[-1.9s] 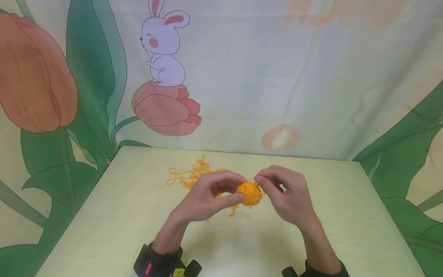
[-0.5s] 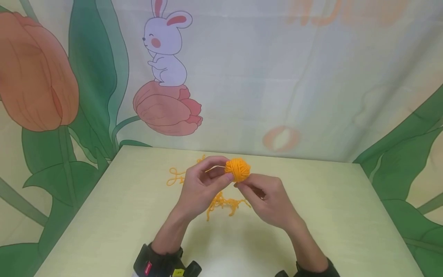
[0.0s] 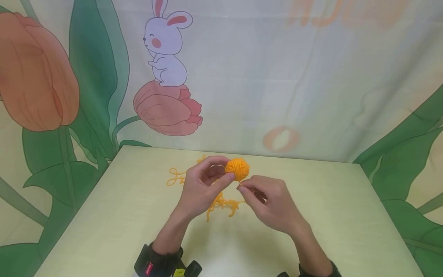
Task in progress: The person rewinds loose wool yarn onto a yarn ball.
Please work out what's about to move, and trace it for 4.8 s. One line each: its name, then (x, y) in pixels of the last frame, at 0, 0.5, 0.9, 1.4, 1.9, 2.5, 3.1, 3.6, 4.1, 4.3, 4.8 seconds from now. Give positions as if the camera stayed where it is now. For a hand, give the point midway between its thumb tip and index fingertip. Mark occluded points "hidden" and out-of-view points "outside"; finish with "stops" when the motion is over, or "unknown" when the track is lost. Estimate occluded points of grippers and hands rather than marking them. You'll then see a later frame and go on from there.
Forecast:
orange yarn ball: (237, 169) (240, 174) (242, 180) (248, 192) (249, 194) (240, 175) (230, 167) (233, 168) (237, 171) (237, 170) (241, 175)
left hand: (227, 167) (230, 172) (233, 176) (238, 185) (236, 185) (226, 171) (224, 159) (226, 164) (228, 169) (228, 168) (233, 174)
right hand: (233, 187) (240, 187) (246, 183) (248, 178) (246, 175) (237, 178) (233, 184) (234, 186) (234, 189) (234, 191) (241, 188)

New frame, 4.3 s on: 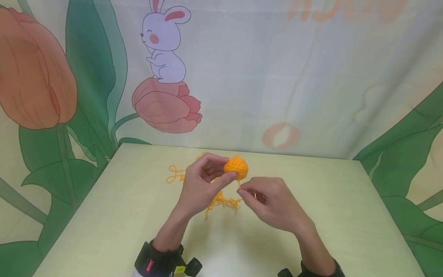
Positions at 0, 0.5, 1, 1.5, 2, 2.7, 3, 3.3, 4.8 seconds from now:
orange yarn ball: (236, 168) (240, 174) (248, 189) (248, 192) (241, 175) (237, 168) (237, 168) (238, 170) (246, 188)
left hand: (227, 166) (232, 172) (239, 184) (238, 186) (231, 172) (228, 166) (229, 166) (231, 167) (237, 182)
right hand: (234, 189) (240, 186) (248, 176) (244, 172) (237, 177) (235, 186) (237, 189) (240, 188) (241, 175)

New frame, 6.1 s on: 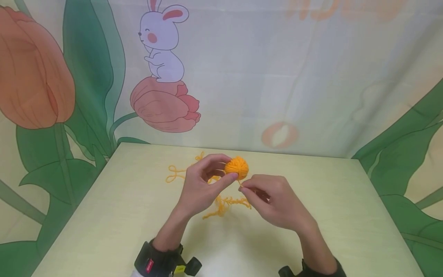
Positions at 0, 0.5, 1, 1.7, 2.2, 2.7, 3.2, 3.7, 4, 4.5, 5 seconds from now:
orange yarn ball: (237, 168) (241, 173) (246, 182) (249, 192) (243, 180) (235, 167) (237, 166) (243, 174) (246, 181) (251, 192) (250, 191)
left hand: (228, 166) (232, 170) (237, 179) (238, 186) (231, 175) (227, 164) (228, 165) (235, 172) (237, 178) (240, 186) (238, 185)
right hand: (235, 188) (241, 183) (245, 179) (244, 174) (237, 177) (231, 186) (234, 190) (242, 184) (245, 179) (246, 175) (241, 173)

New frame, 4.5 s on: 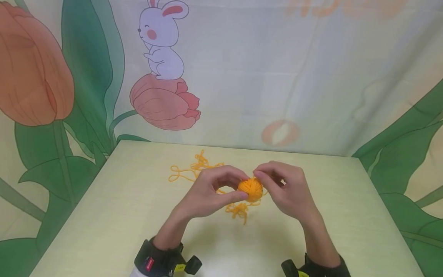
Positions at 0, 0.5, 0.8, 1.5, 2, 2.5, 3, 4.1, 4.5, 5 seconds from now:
orange yarn ball: (251, 190) (250, 189) (245, 178) (233, 160) (233, 160) (245, 177) (248, 189) (237, 166) stops
left hand: (240, 184) (237, 183) (233, 174) (223, 160) (224, 160) (234, 173) (238, 183) (226, 162) stops
right hand: (246, 173) (241, 171) (237, 171) (230, 183) (237, 184) (246, 176) (247, 173) (233, 177) (233, 180) (237, 182)

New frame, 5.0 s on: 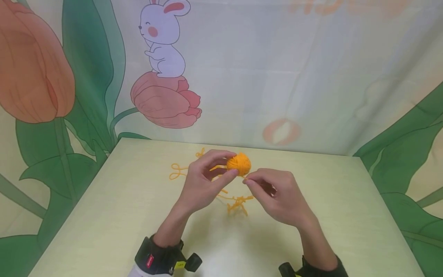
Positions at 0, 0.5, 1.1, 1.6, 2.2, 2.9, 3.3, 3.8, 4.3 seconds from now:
orange yarn ball: (239, 165) (246, 174) (250, 185) (248, 182) (244, 173) (237, 163) (239, 167) (245, 175) (250, 186)
left hand: (230, 163) (236, 172) (239, 179) (237, 178) (232, 170) (227, 162) (230, 164) (236, 172) (239, 180)
right hand: (238, 181) (249, 176) (249, 170) (246, 169) (234, 175) (234, 181) (240, 182) (248, 176) (249, 172)

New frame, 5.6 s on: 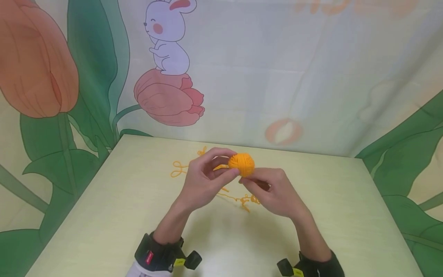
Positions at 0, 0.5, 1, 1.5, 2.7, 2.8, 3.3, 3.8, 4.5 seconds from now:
orange yarn ball: (242, 165) (241, 161) (243, 164) (247, 171) (253, 186) (252, 185) (243, 169) (237, 158) (245, 167)
left hand: (231, 162) (231, 160) (233, 161) (237, 167) (241, 180) (240, 179) (232, 166) (228, 158) (236, 164)
right hand: (235, 179) (239, 182) (242, 182) (248, 177) (249, 169) (248, 168) (238, 173) (232, 180) (242, 180)

